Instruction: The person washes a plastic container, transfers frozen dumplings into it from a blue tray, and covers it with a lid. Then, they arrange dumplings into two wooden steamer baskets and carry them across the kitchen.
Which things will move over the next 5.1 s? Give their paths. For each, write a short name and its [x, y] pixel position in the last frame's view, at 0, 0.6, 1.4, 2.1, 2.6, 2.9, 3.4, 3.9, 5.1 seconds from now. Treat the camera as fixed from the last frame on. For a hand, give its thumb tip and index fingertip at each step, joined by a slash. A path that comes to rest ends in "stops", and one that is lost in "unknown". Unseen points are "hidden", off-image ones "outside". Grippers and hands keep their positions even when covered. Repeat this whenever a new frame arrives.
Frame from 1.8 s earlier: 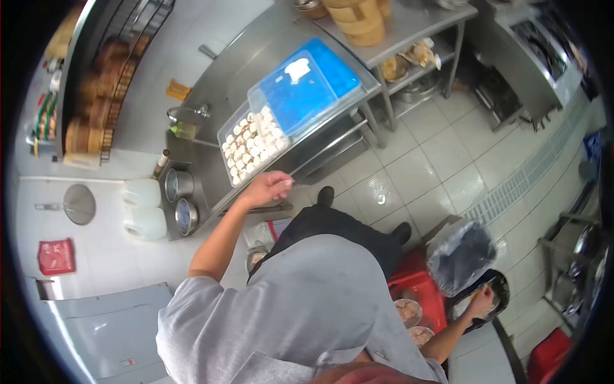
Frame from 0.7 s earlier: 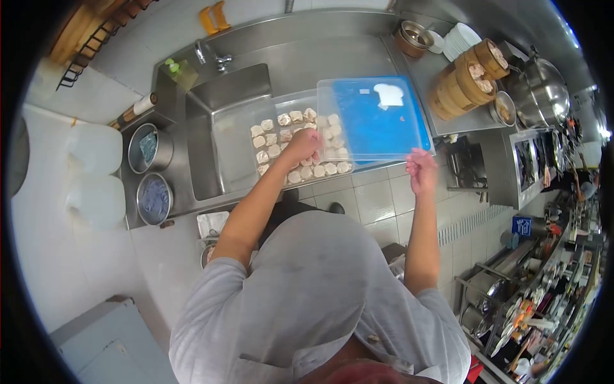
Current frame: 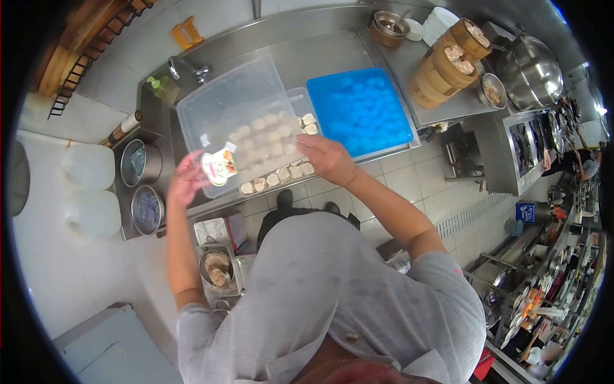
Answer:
clear plastic lid with label: [240, 125] [272, 136] [263, 131] [234, 103] [248, 90] [253, 81] [251, 78] [260, 78] [179, 72]
clear plastic container of dumplings: [269, 147] [276, 144] [269, 142] [245, 118] [255, 104] [259, 94] [258, 92] [270, 89] [239, 78]
blue-lidded tray: [359, 111] [359, 111] [359, 111] [359, 111] [359, 111] [359, 115] [358, 100] [357, 92] [340, 72]
left hand: [199, 166]/[202, 153] [237, 169]/[232, 159] [235, 159]/[237, 167] [218, 138]/[223, 140] [221, 118]/[228, 124] [225, 108]/[233, 114] [227, 107]/[234, 113] [247, 104]/[242, 114] [176, 124]/[193, 123]
right hand: [310, 154]/[300, 145] [334, 169]/[327, 160] [321, 163]/[318, 169] [294, 136]/[293, 141] [372, 147]/[371, 156] [377, 142]/[375, 149] [370, 119]/[370, 115] [356, 112]/[360, 106] [202, 67]/[203, 71]

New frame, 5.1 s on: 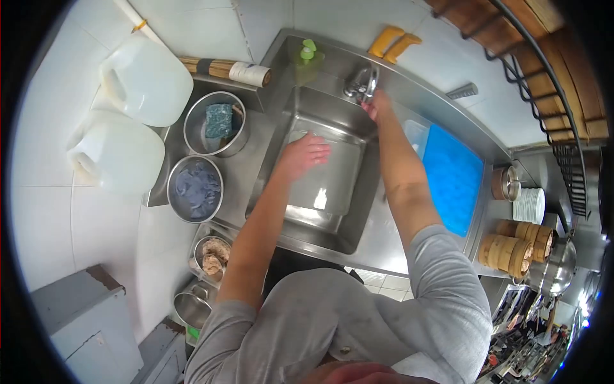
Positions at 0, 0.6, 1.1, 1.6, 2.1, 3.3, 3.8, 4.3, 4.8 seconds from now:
clear plastic lid with label: [415, 133] [415, 133] [415, 133] [415, 133] [415, 133] [406, 198] [412, 245] [400, 228] [397, 227]
clear plastic container of dumplings: [413, 137] [413, 137] [413, 137] [413, 137] [413, 137] [403, 202] [409, 248] [398, 232] [395, 232]
left hand: [308, 131]/[322, 141] [345, 123]/[362, 133] [355, 127]/[363, 132] [325, 156]/[326, 153] [389, 175]/[382, 175] [361, 202]/[336, 194] [360, 251]/[344, 248] [361, 227]/[347, 222] [413, 216]/[411, 206]
right hand: [367, 84]/[363, 87] [337, 132]/[342, 133] [347, 142]/[351, 129] [366, 84]/[362, 91] [463, 196]/[476, 200] [478, 238]/[483, 238] [424, 255]/[436, 245] [427, 245]/[425, 243] [459, 277]/[452, 276]

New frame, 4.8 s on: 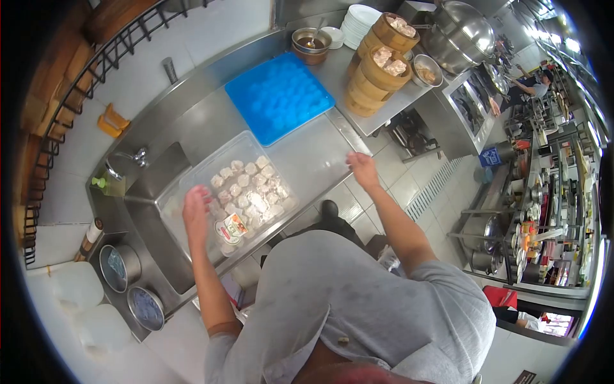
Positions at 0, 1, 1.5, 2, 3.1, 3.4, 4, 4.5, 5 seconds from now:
stack of bamboo steamers with dumplings: [378, 81] [379, 82] [239, 128] [187, 172] stops
stack of bamboo steamers with dumplings: [388, 38] [388, 38] [388, 38] [388, 38] [388, 38] [388, 38] [382, 45] [387, 43] [386, 58]
left hand: [197, 195]/[200, 186] [358, 73]/[358, 84] [200, 149]/[222, 144] [173, 188]/[187, 181] [343, 178]/[342, 180] [363, 124]/[359, 132] [366, 36]/[351, 53] [373, 35]/[371, 48] [365, 57]/[356, 64]
right hand: [349, 155]/[348, 159] [401, 89]/[388, 85] [273, 112]/[254, 115] [211, 149]/[207, 155] [282, 133]/[285, 131] [390, 125]/[385, 126] [406, 50]/[393, 53] [402, 46]/[384, 47] [401, 68]/[383, 68]

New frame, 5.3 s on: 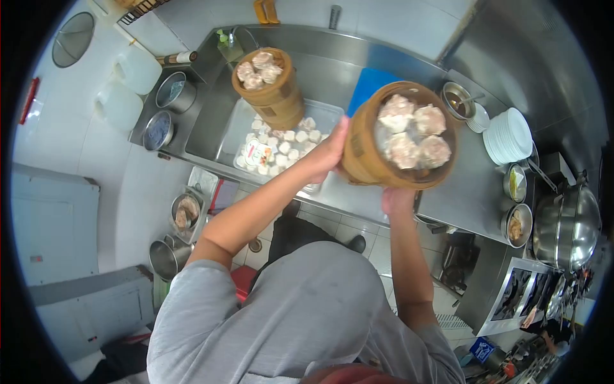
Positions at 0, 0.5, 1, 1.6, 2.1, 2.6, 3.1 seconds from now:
clear plastic lid with label: [286, 144] [286, 144] [286, 144] [279, 144] [274, 150] [290, 168] [398, 222]
clear plastic container of dumplings: [286, 148] [286, 148] [286, 148] [272, 144] [263, 149] [278, 165] [399, 224]
stack of bamboo steamers with dumplings: [270, 88] [270, 88] [270, 88] [276, 91] [275, 93] [310, 111] [398, 165]
stack of bamboo steamers with dumplings: [400, 136] [304, 127] [321, 147] [313, 167] [298, 192] [304, 228] [337, 250]
left hand: [343, 113]/[362, 126] [255, 115]/[283, 126] [241, 107]/[247, 116] [263, 116]/[268, 119] [258, 113]/[265, 117] [284, 128]/[290, 130] [357, 167]/[358, 169]
right hand: [408, 163]/[401, 153] [315, 141]/[323, 135] [347, 140]/[337, 144] [335, 140]/[326, 147] [329, 149]/[323, 160] [343, 203]/[338, 218] [403, 251]/[382, 263]

